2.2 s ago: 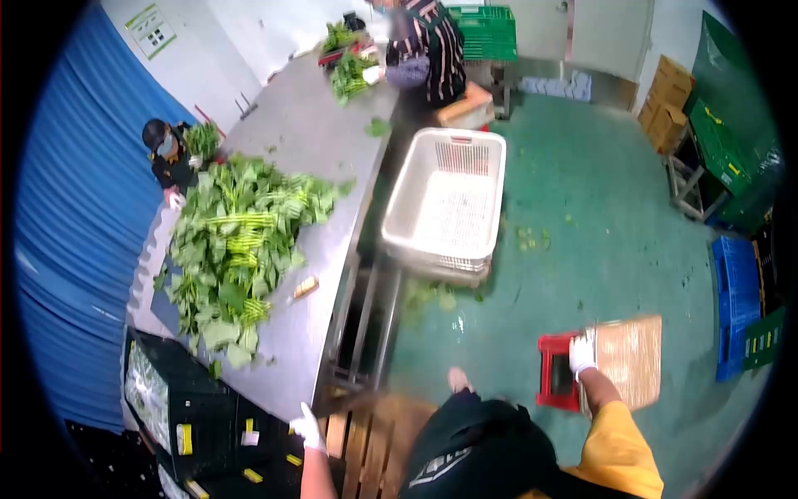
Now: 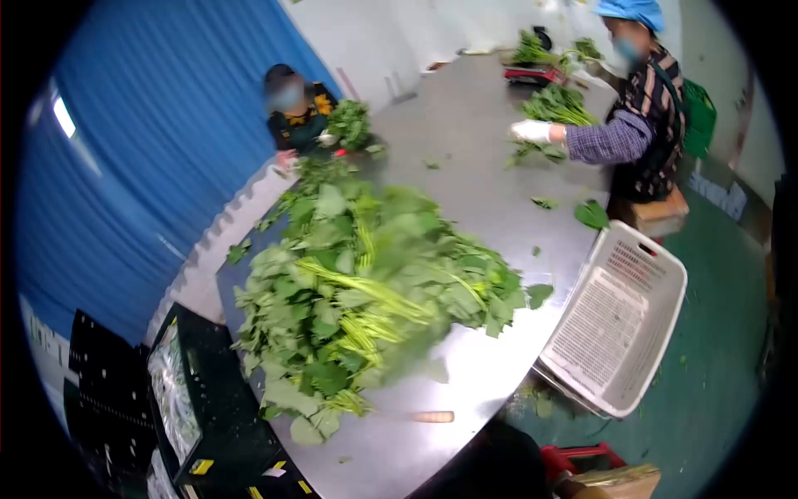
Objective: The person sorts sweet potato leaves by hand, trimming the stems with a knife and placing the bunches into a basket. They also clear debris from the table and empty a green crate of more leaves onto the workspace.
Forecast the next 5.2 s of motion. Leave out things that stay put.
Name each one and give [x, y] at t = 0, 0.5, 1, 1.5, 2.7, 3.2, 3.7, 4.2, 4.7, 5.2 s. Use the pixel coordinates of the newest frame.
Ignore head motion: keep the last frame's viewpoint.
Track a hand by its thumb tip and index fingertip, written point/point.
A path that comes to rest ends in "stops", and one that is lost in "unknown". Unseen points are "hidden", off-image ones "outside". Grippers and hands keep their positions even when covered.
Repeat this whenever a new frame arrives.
bunch of sweet potato leaves: hidden hidden hidden hidden [346, 206] [375, 294] [344, 357] [338, 427] [355, 412] [319, 414]

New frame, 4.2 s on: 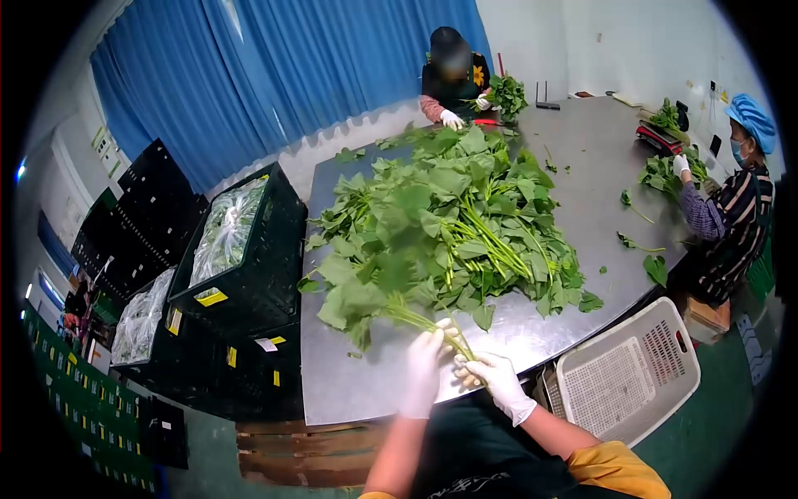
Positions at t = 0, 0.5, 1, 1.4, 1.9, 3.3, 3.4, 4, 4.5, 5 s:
bunch of sweet potato leaves: [389, 306] [411, 300] [380, 287] [354, 299] [400, 274] [383, 306] [398, 296] [398, 298] [426, 310] [417, 309]
left hand: [440, 332]/[448, 324] [455, 333]/[460, 326] [418, 329]/[416, 318] [405, 330]/[402, 318] [471, 307]/[467, 295] [443, 321]/[441, 314] [468, 322]/[466, 313] [467, 324]/[468, 318] [473, 337]/[477, 336] [476, 341]/[476, 342]
right hand: [468, 364]/[458, 362] [520, 370]/[515, 370] [542, 284]/[548, 265] [529, 269]/[526, 266] [514, 320]/[499, 325] [551, 314]/[542, 314] [534, 321]/[520, 328] [596, 319]/[575, 305] [486, 352]/[481, 350] [566, 323]/[560, 318]

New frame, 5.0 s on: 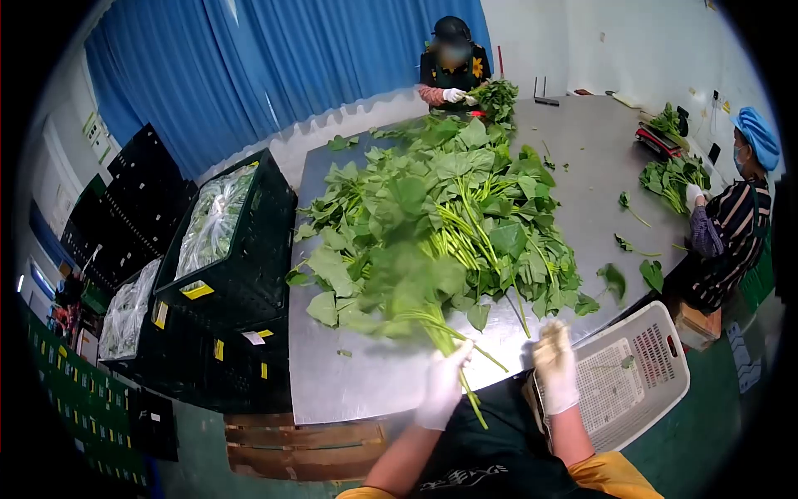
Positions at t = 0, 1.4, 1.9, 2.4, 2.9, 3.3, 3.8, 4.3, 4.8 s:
bunch of sweet potato leaves: [411, 309] [381, 315] [351, 326] [386, 310] [403, 320] [357, 318] [327, 323] [394, 307] [368, 307]
left hand: [472, 345]/[472, 345] [428, 341]/[427, 342] [403, 342]/[410, 341] [452, 340]/[449, 327] [457, 344]/[456, 341] [409, 329]/[408, 326] [397, 337]/[392, 330] [458, 331]/[457, 321] [411, 332]/[414, 326]
right hand: [565, 329]/[559, 323] [546, 288]/[545, 269] [511, 258]/[499, 265] [480, 351]/[472, 348] [478, 351]/[470, 348] [572, 322]/[556, 294] [491, 265]/[493, 261] [476, 357]/[473, 357] [521, 310]/[517, 294]

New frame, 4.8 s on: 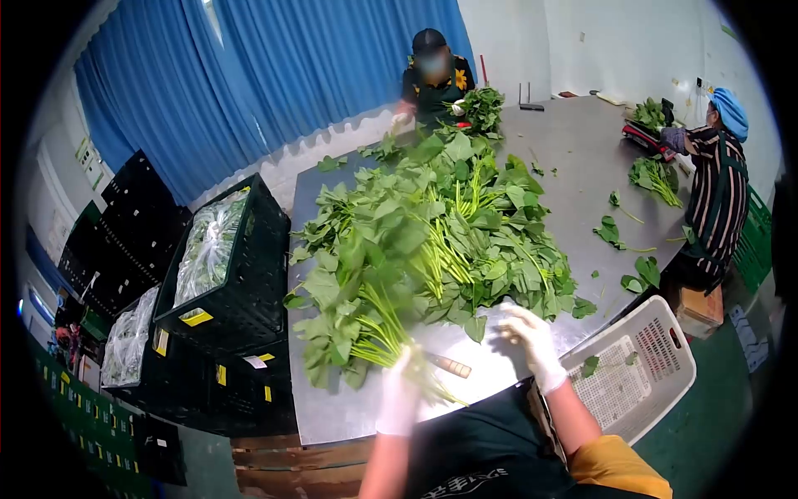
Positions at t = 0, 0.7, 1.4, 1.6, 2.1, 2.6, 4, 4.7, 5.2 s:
bunch of sweet potato leaves: [364, 327] [371, 329] [383, 326] [391, 319] [388, 329] [371, 334] [333, 351] [316, 354] [362, 344]
left hand: [409, 348]/[411, 342] [407, 360]/[402, 348] [437, 349]/[430, 344] [445, 351]/[436, 344] [445, 357]/[439, 348] [435, 361]/[430, 355] [392, 365]/[383, 356] [381, 370]/[370, 360] [431, 365]/[423, 353]
right hand: [516, 319]/[512, 303] [500, 274]/[500, 276] [467, 363]/[455, 367] [464, 369]/[453, 374] [464, 370]/[455, 375] [549, 343]/[535, 338] [518, 341]/[510, 333] [422, 334]/[418, 342] [448, 369]/[442, 370]

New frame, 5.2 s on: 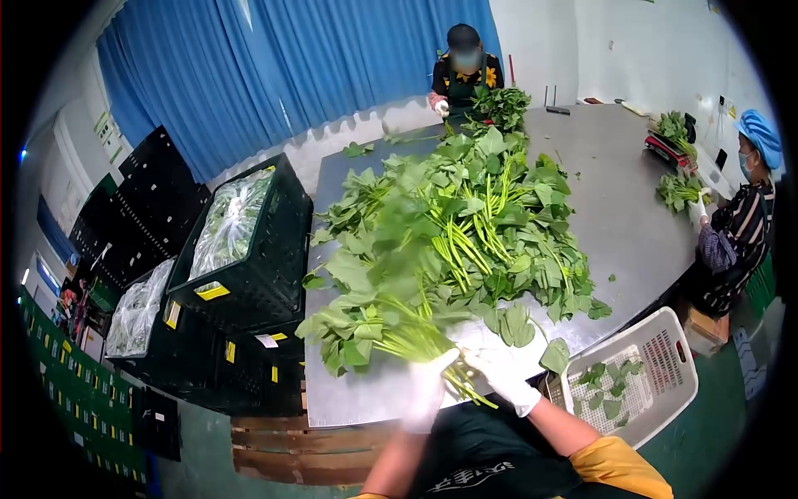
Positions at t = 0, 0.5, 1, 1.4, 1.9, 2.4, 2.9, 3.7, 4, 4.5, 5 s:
bunch of sweet potato leaves: [387, 327] [365, 320] [347, 321] [348, 334] [393, 316] [353, 328] [349, 334] [391, 313] [396, 315] [335, 334] [335, 333]
left hand: [454, 352]/[447, 339] [422, 350]/[410, 334] [411, 354]/[404, 340] [406, 354]/[400, 341] [454, 345]/[448, 337] [400, 343]/[389, 333] [404, 343]/[397, 338] [452, 342]/[448, 334] [456, 351]/[452, 340] [391, 349]/[382, 338] [383, 355]/[375, 347]
right hand: [470, 357]/[462, 358] [483, 280]/[483, 270] [464, 272]/[472, 265] [466, 280]/[466, 284] [461, 359]/[466, 355] [488, 276]/[491, 264] [496, 268]/[490, 273] [465, 357]/[465, 349] [463, 370]/[458, 366] [595, 314]/[587, 305] [467, 275]/[471, 270]

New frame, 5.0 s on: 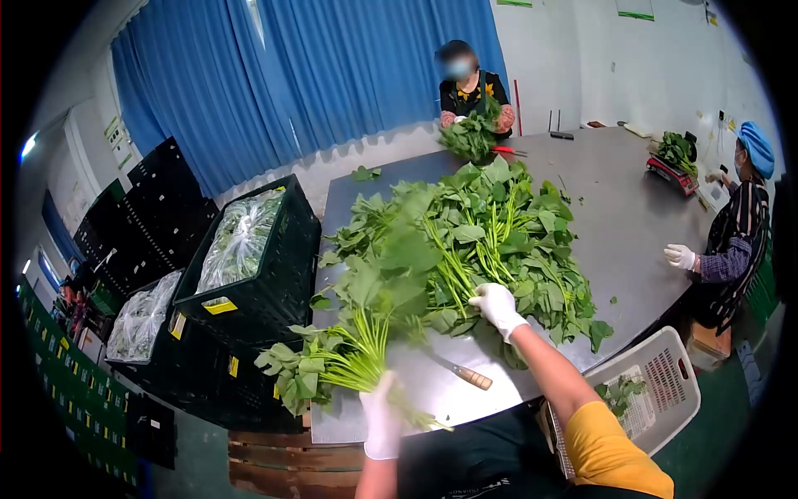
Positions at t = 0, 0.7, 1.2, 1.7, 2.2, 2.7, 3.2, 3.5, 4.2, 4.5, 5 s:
bunch of sweet potato leaves: [343, 352] [370, 336] [372, 337] [339, 349] [352, 350] [403, 330] [352, 347] [349, 348] [368, 338] [371, 337] [399, 331]
left hand: [390, 374]/[382, 367] [432, 366]/[428, 355] [433, 371]/[428, 359] [390, 369]/[384, 362] [398, 372]/[394, 367] [451, 370]/[449, 359] [400, 372]/[398, 361] [387, 383]/[387, 373] [420, 377]/[411, 359] [430, 379]/[420, 362] [453, 378]/[442, 360]
right hand: [472, 299]/[476, 294] [469, 380]/[464, 367] [484, 381]/[479, 383] [481, 330]/[482, 320] [494, 316]/[487, 319] [464, 379]/[469, 370] [540, 343]/[532, 333] [449, 319]/[454, 317] [451, 407]/[445, 400] [449, 405]/[448, 399] [456, 393]/[453, 392]

